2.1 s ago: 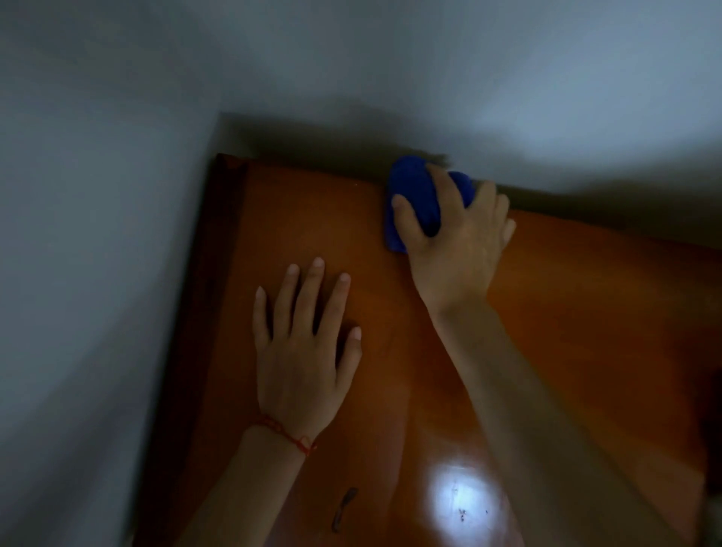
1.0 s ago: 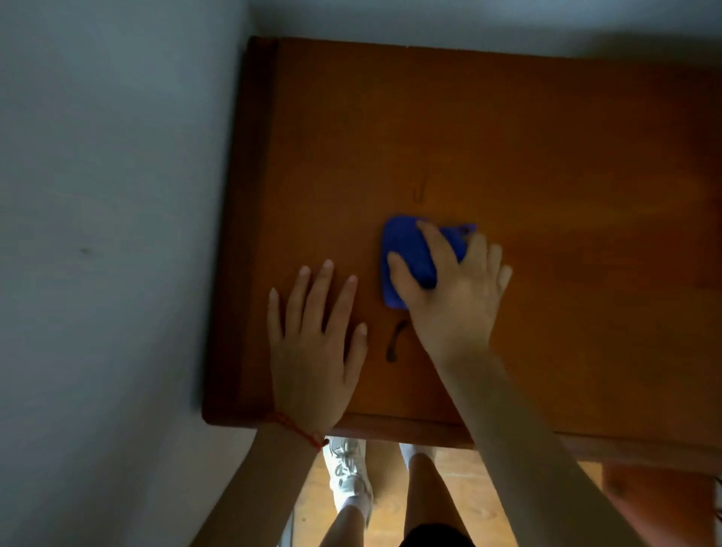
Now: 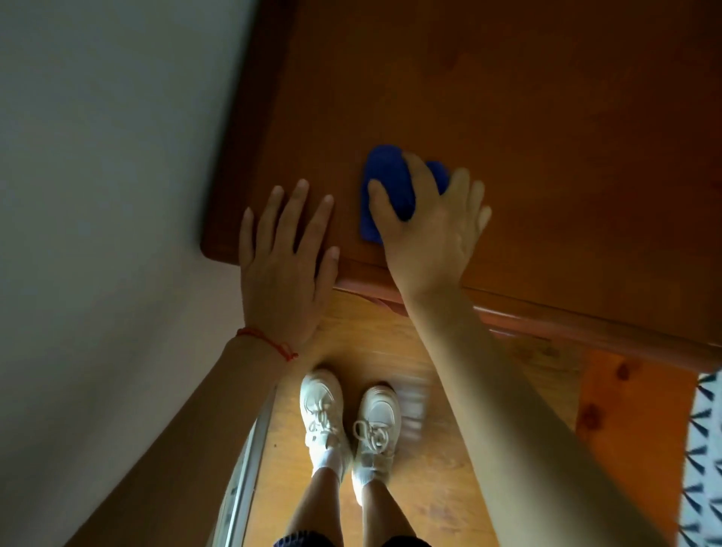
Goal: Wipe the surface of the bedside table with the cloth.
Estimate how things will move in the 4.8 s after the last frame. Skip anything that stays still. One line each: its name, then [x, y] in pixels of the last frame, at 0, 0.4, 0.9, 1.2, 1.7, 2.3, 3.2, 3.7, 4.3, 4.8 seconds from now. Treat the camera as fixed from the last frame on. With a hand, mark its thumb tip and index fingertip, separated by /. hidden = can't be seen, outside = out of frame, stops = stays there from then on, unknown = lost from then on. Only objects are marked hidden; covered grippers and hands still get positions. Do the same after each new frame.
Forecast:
folded blue cloth: [397, 192] [337, 223] [378, 146] [390, 131] outside outside outside outside [362, 118] [347, 199]
left hand: [331, 236]/[321, 192] [284, 233]/[276, 192] [298, 224]/[284, 183] [333, 158]/[320, 118] [354, 72]/[337, 39] [355, 63]/[340, 26] [343, 84]/[324, 58] [329, 128]/[304, 89] [302, 174]/[265, 143] [275, 225]/[238, 197]
right hand: [378, 182]/[415, 162] [314, 216]/[348, 190] [354, 135]/[393, 108] [365, 114]/[398, 95] outside outside outside outside [339, 117]/[352, 88] [323, 204]/[341, 172]

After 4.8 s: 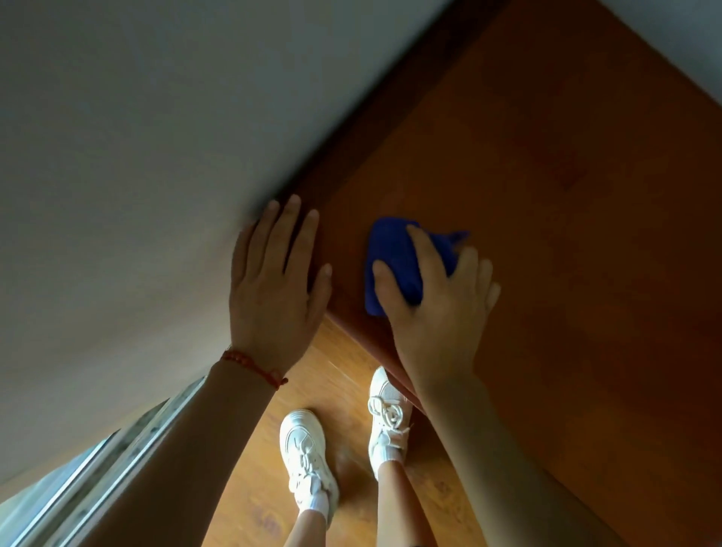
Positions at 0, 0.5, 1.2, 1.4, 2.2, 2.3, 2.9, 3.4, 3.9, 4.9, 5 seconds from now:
folded blue cloth: [404, 264] [367, 270] [309, 223] [396, 138] [460, 59] outside [525, 30] [596, 55] outside hidden hidden
left hand: [325, 252]/[305, 208] [278, 289]/[259, 242] [288, 309]/[260, 265] [319, 274]/[285, 238] [429, 193]/[389, 156] [428, 193]/[387, 158] [430, 196]/[387, 162] [428, 206]/[375, 178] unknown
right hand: [380, 259]/[411, 234] [334, 262]/[374, 235] [290, 222]/[307, 179] [371, 130]/[390, 92] [448, 50]/[442, 23] outside [507, 19]/outside [573, 47]/outside outside unknown

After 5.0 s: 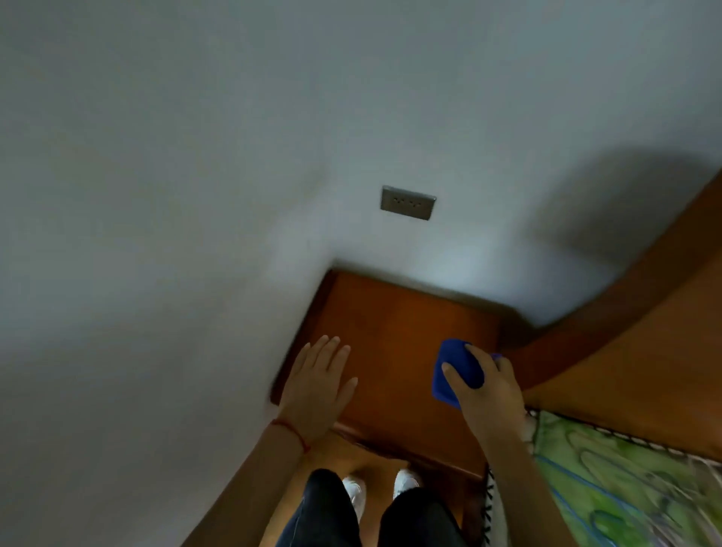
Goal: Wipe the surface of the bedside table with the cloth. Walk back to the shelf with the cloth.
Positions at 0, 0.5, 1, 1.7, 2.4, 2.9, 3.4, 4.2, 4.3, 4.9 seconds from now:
folded blue cloth: [461, 370] [609, 498] outside outside hidden hidden hidden hidden hidden hidden
left hand: [353, 360]/[339, 359] [469, 425]/[441, 403] outside/[639, 506] outside unknown
right hand: [446, 363]/[468, 341] [593, 482]/[624, 461] outside outside unknown

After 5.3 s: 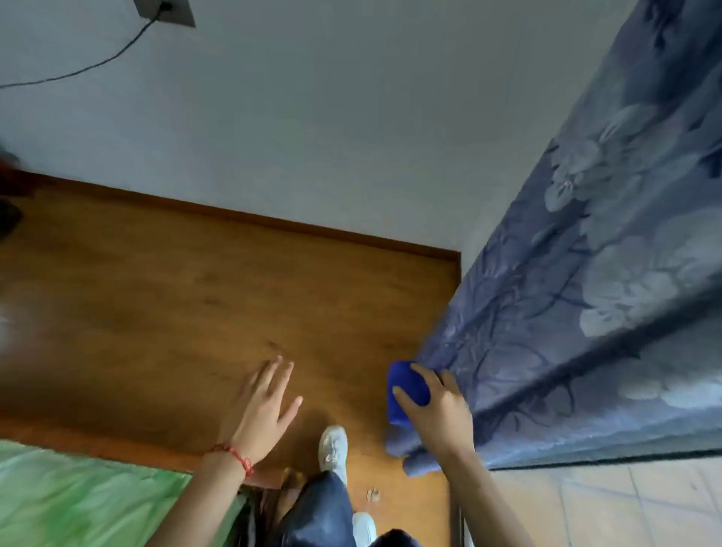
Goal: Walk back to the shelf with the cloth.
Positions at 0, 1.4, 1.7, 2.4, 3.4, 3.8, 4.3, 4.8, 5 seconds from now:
folded blue cloth: [411, 391] [161, 188] [103, 185] outside outside outside outside outside outside
left hand: [299, 383]/[284, 381] [100, 261]/[82, 282] [21, 244]/[25, 279] outside outside outside outside outside outside
right hand: [399, 384]/[414, 358] [150, 190]/[144, 181] [91, 188]/[85, 179] outside outside outside outside outside outside

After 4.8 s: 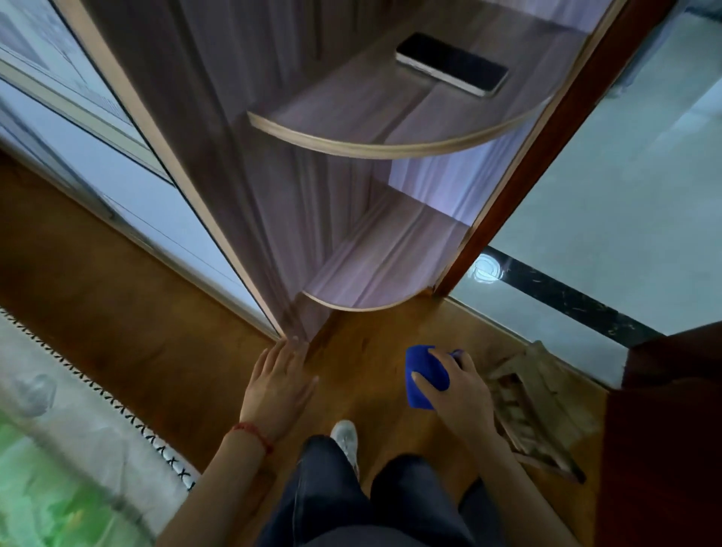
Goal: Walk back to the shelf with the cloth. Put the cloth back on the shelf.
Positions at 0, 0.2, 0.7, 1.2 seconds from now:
folded blue cloth: [430, 374] [423, 347] [392, 309] [339, 279]
left hand: [316, 377]/[299, 358] [319, 352]/[304, 338] [328, 318]/[313, 311] [319, 313]/[305, 314]
right hand: [415, 370]/[430, 345] [411, 342]/[424, 321] [382, 309]/[390, 293] [331, 281]/[335, 267]

